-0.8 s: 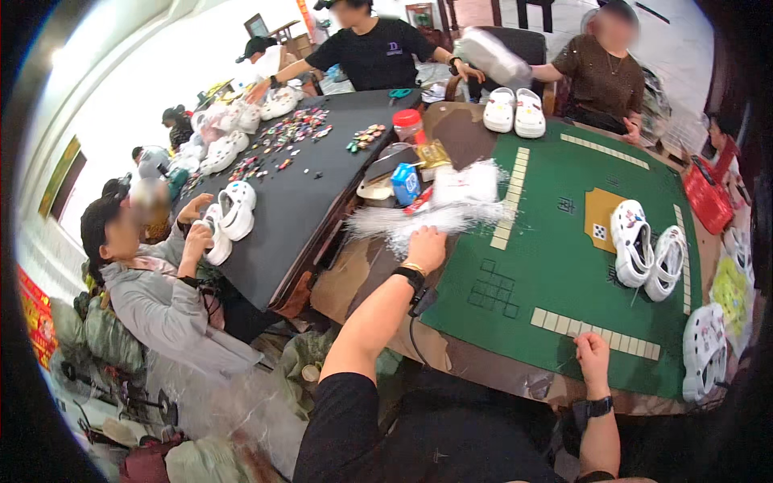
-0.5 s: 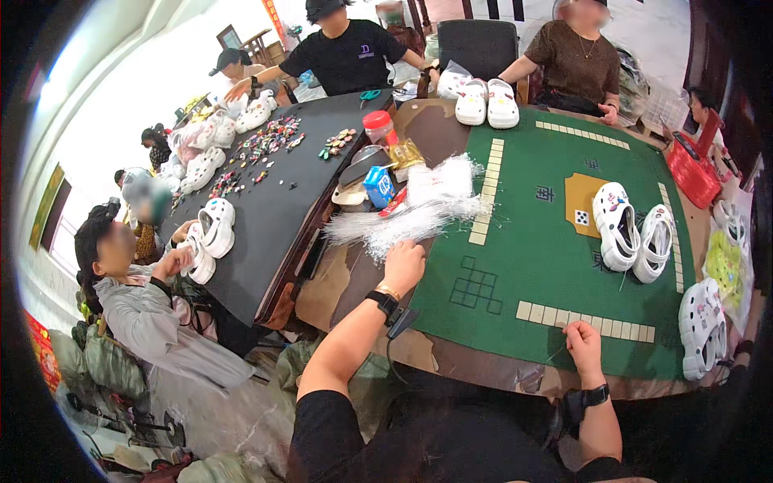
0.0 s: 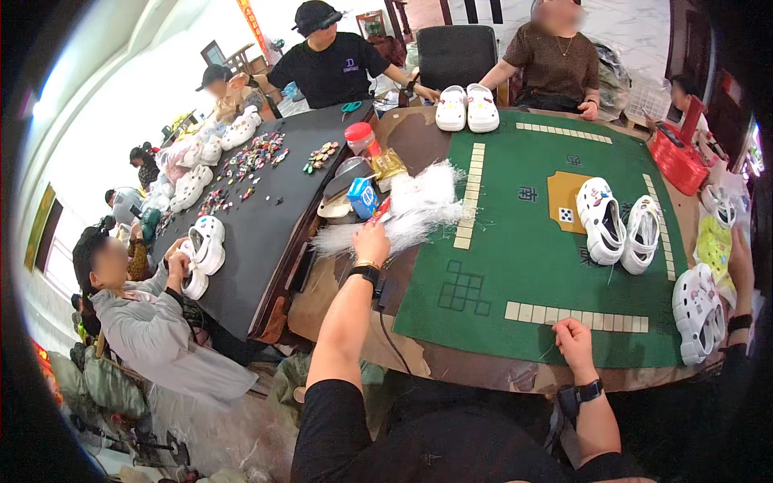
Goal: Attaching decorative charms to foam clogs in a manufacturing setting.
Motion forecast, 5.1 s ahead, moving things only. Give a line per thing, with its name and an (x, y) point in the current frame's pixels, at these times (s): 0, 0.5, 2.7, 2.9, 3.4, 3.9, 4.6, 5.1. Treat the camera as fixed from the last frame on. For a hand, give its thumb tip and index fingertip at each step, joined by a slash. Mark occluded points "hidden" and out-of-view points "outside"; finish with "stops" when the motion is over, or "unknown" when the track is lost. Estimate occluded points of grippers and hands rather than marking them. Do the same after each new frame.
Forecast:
bundle of white plastic tag fasteners: (396, 227) (404, 226) (405, 212) (404, 216) (398, 231) stops
left hand: (385, 234)/(382, 230) (395, 232)/(395, 228) (375, 199)/(374, 185) (373, 210)/(375, 198) (388, 265)/(392, 241) (393, 266)/(390, 239) (371, 246)/(358, 222) (352, 250)/(354, 224)

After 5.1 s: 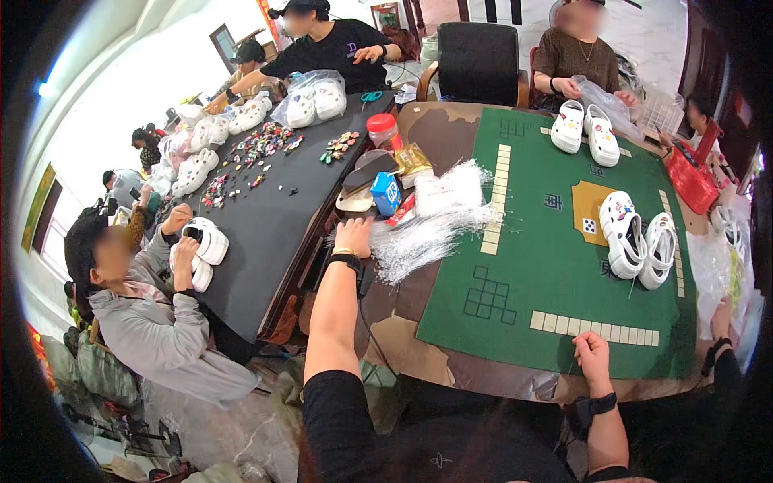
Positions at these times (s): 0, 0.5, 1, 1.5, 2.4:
left hand: (364, 248)/(367, 220) (365, 248)/(366, 232) (379, 266)/(378, 261) (382, 244)/(380, 244) (371, 268)/(376, 253)
right hand: (579, 340)/(575, 344) (579, 338)/(575, 343) (578, 308)/(582, 305) (445, 211)/(453, 202) (408, 280)/(400, 261)

